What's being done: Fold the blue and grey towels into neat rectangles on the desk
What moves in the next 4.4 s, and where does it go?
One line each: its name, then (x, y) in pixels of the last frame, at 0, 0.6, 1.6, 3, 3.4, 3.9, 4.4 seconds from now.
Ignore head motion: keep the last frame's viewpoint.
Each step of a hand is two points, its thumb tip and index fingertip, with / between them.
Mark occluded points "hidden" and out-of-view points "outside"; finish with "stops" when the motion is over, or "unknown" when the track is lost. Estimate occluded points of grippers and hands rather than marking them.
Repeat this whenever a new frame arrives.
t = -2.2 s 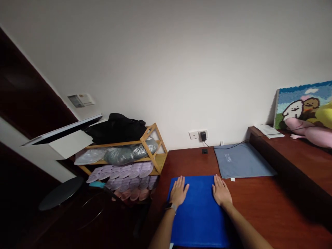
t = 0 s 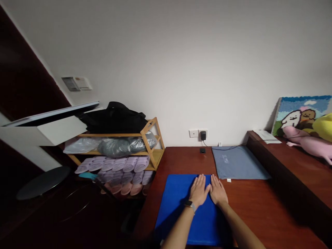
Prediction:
left hand: (206, 186)/(204, 175) (179, 183)/(175, 175) (205, 201)/(203, 188) (204, 212)/(201, 197) (175, 211)/(170, 197) (178, 209)/(173, 196) (205, 217)/(203, 201)
right hand: (210, 185)/(211, 176) (210, 185)/(212, 177) (212, 198)/(214, 187) (213, 209)/(215, 196) (212, 206)/(214, 194) (213, 219)/(216, 204) (214, 219)/(216, 205)

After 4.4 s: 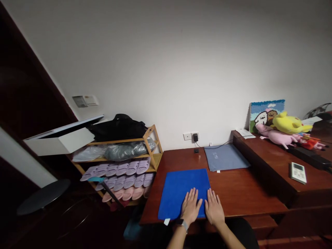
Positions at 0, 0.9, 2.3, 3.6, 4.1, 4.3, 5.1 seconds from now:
left hand: (199, 200)/(197, 189) (187, 204)/(185, 192) (204, 192)/(203, 182) (199, 182)/(198, 174) (173, 182)/(168, 177) (173, 182)/(169, 177) (194, 176)/(191, 170)

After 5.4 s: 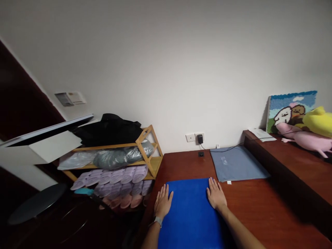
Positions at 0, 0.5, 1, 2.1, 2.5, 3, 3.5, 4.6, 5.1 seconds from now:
bright blue towel: (190, 214) (190, 214) (190, 214) (181, 227) outside outside (265, 175) (253, 202) (254, 208)
grey towel: (238, 163) (237, 162) (241, 176) (259, 211) (259, 211) (259, 211) (259, 211) hidden hidden
left hand: (173, 191)/(168, 184) (168, 192)/(164, 184) (167, 190)/(164, 182) outside outside (184, 237)/(187, 229) (222, 184)/(225, 181) (226, 224)/(218, 209) (226, 230)/(223, 216)
right hand: (207, 188)/(209, 179) (226, 173)/(226, 167) (234, 191)/(235, 181) outside outside (320, 243)/(298, 225) (316, 175)/(304, 168) (289, 218)/(289, 221) (296, 224)/(295, 218)

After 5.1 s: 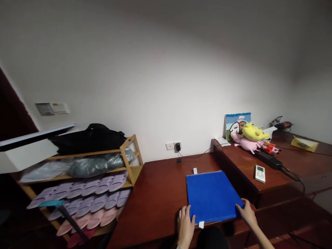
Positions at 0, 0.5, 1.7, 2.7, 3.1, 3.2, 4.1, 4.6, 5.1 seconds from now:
bright blue towel: (213, 196) (212, 196) (176, 205) stops
left hand: (191, 215)/(191, 206) (211, 222)/(208, 201) (193, 213)/(194, 200) (180, 211)/(178, 199) (183, 207)/(179, 197) (168, 209)/(163, 200) (196, 195)/(195, 186) (160, 199)/(156, 193) (173, 191)/(171, 183)
right hand: (238, 202)/(240, 201) (238, 202)/(236, 203) (194, 211)/(195, 201) (197, 213)/(199, 203) (197, 212)/(200, 202) (198, 212)/(200, 203) (195, 197)/(195, 189) (193, 192)/(195, 186) (192, 185)/(194, 180)

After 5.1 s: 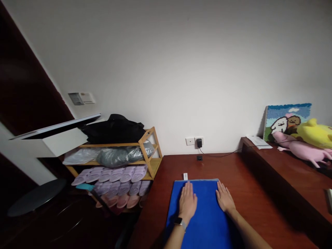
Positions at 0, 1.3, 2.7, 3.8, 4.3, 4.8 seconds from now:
left hand: (195, 194)/(192, 183) (182, 186)/(180, 179) (185, 184)/(184, 178) (196, 193)/(193, 184) (195, 205)/(191, 193) (189, 213)/(186, 200)
right hand: (217, 190)/(218, 183) (214, 186)/(215, 179) (216, 188)/(217, 181) (219, 200)/(220, 190) (220, 202)/(220, 192) (226, 218)/(226, 204)

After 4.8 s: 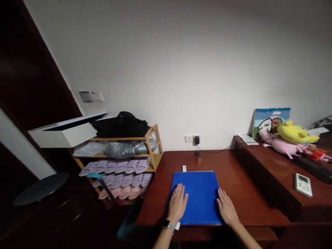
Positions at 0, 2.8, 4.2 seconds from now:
left hand: (187, 194)/(185, 185) outside (173, 222)/(166, 220)
right hand: (217, 198)/(218, 189) outside (230, 209)/(229, 207)

